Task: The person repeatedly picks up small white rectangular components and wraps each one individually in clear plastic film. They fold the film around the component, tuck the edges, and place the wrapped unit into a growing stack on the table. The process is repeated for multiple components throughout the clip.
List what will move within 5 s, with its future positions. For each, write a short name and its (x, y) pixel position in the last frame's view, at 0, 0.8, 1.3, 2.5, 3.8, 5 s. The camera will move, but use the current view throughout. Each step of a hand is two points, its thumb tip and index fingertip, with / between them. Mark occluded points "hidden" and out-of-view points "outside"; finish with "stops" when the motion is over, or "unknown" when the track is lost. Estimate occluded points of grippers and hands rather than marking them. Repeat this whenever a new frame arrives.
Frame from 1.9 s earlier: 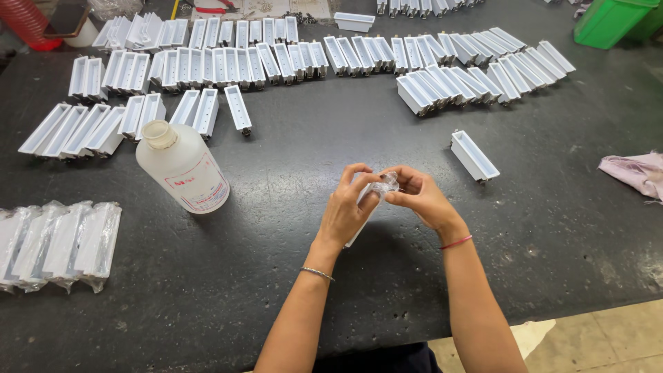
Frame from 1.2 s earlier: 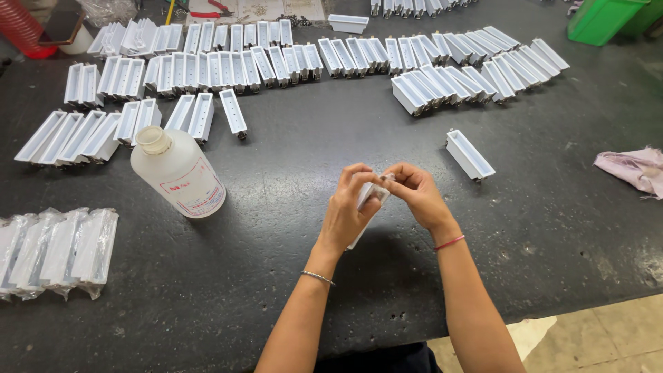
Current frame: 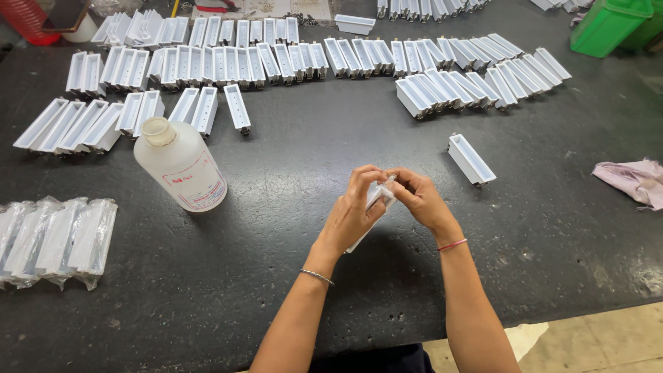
white rectangular component in clear film: (371, 212) (360, 211) (308, 227) (134, 225) stops
white rectangular component: (411, 97) (411, 97) (411, 97) (411, 97) (396, 97) (346, 177)
bunch of white rectangular components: (428, 91) (428, 91) (428, 91) (428, 91) (414, 90) (361, 167)
left hand: (384, 202)/(377, 176) (369, 186)/(356, 168) (315, 212)/(306, 199) (235, 228)/(219, 223) (288, 151)/(287, 147) (351, 182)/(333, 145)
right hand: (390, 185)/(381, 177) (380, 192)/(374, 174) (370, 193)/(362, 170) (357, 209)/(351, 196) (389, 90)/(401, 87) (352, 177)/(360, 173)

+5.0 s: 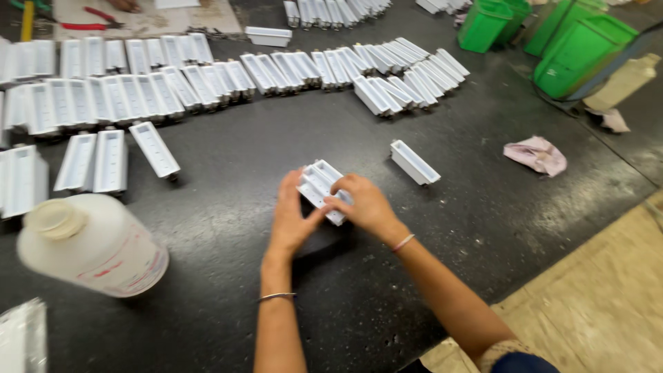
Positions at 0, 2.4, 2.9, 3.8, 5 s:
white rectangular component: (318, 199) (333, 195) (333, 195) (333, 195) (321, 213)
bunch of white rectangular components: (331, 185) hidden (348, 180) stops
clear plastic film: hidden hidden (269, 278) (276, 231) (239, 241)
right hand: (330, 199)/(336, 192) (326, 268)/(320, 262) (315, 304)/(283, 266) (334, 208)/(334, 201) (335, 235)/(341, 226)

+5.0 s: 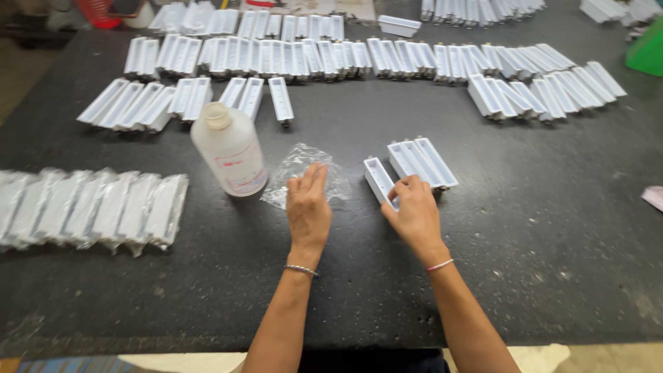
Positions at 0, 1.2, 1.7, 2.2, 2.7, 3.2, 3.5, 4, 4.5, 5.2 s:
white rectangular component: (380, 183) (356, 186) (345, 191) (347, 198) (349, 196) (341, 200) (335, 189) (340, 187) (358, 218) (371, 243)
clear plastic film: (305, 176) (343, 189) (349, 195) (353, 199) (356, 196) (356, 195) (349, 183) (352, 172) (354, 200) (350, 237)
left hand: (318, 189)/(322, 164) (375, 230)/(381, 180) (367, 210)/(365, 165) (377, 232)/(366, 189) (381, 244)/(364, 180) (341, 194)/(329, 181) (351, 194)/(342, 181) (352, 191)/(339, 173) (360, 202)/(357, 186) (357, 202)/(354, 191)
right hand: (386, 204)/(394, 198) (377, 198)/(381, 194) (387, 189)/(382, 185) (382, 230)/(379, 221) (375, 227)/(373, 208) (366, 218)/(366, 215) (363, 206)/(363, 195) (362, 196)/(362, 182) (375, 197)/(366, 184) (366, 219)/(357, 210)

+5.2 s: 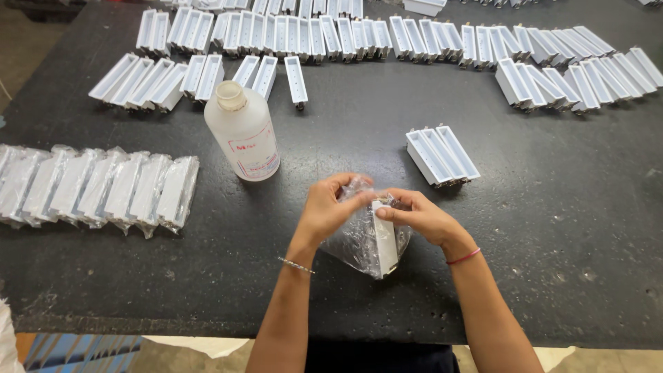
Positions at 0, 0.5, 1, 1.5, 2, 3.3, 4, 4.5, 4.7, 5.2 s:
white rectangular component: (384, 237) (385, 210) (376, 214) (379, 215) (372, 221) (368, 215) (364, 213) (365, 214) (368, 209) (382, 218)
clear plastic film: (363, 230) (372, 193) (374, 198) (380, 202) (377, 208) (379, 194) (375, 190) (378, 197) (382, 196) (397, 199)
left hand: (372, 195)/(369, 183) (318, 157)/(324, 153) (368, 187)/(360, 183) (378, 194)/(381, 181) (384, 197)/(385, 182) (380, 192)/(378, 176) (374, 188)/(367, 183) (384, 196)/(376, 186) (384, 197)/(374, 185) (398, 205)/(396, 184)
right hand: (381, 213)/(371, 202) (404, 185)/(391, 178) (394, 190)/(380, 181) (397, 190)/(385, 183) (390, 201)/(379, 187) (408, 180)/(396, 177) (402, 183)/(395, 180) (396, 197)/(387, 179) (399, 190)/(386, 178) (403, 186)/(393, 183)

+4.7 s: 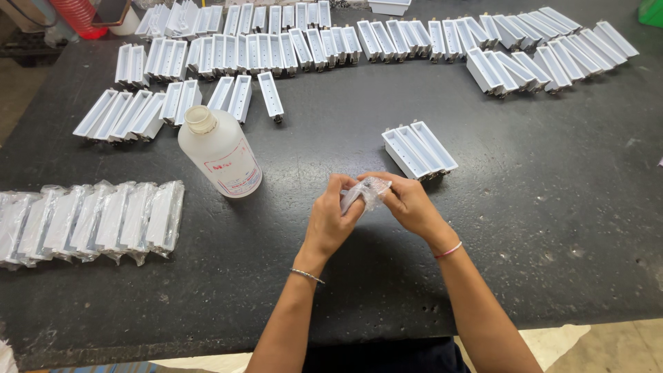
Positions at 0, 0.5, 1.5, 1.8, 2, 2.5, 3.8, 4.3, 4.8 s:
white rectangular component: (348, 209) (363, 217) (358, 219) (360, 220) (362, 222) (358, 215) (359, 222) stops
clear plastic film: (360, 196) (374, 197) (367, 205) (369, 207) (371, 205) (364, 204) (363, 211) (361, 213) (355, 220)
left hand: (361, 196)/(351, 186) (375, 202)/(370, 182) (375, 203)/(370, 185) (376, 207)/(371, 185) (378, 204)/(376, 186) (375, 199)/(370, 185) (372, 206)/(371, 187) (371, 200)/(369, 183) (367, 201)/(364, 186)
right hand: (375, 188)/(363, 178) (380, 183)/(371, 181) (379, 194)/(366, 186) (379, 189)/(370, 183) (378, 187)/(372, 182) (380, 196)/(370, 185) (380, 196)/(371, 189) (383, 189)/(371, 184) (372, 198)/(364, 185)

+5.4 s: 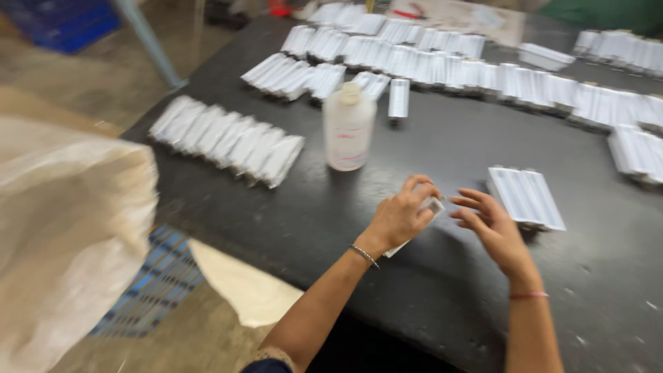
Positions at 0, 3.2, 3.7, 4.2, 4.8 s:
white rectangular component: (414, 226) (280, 153) stops
clear plastic film: (414, 226) (280, 153) stops
clear plastic film: hidden hidden hidden (156, 209) (442, 192)
left hand: (429, 211)/(432, 196) (33, 223)/(21, 222) (72, 203)/(15, 212) (128, 226)/(117, 229) (441, 205)/(434, 175)

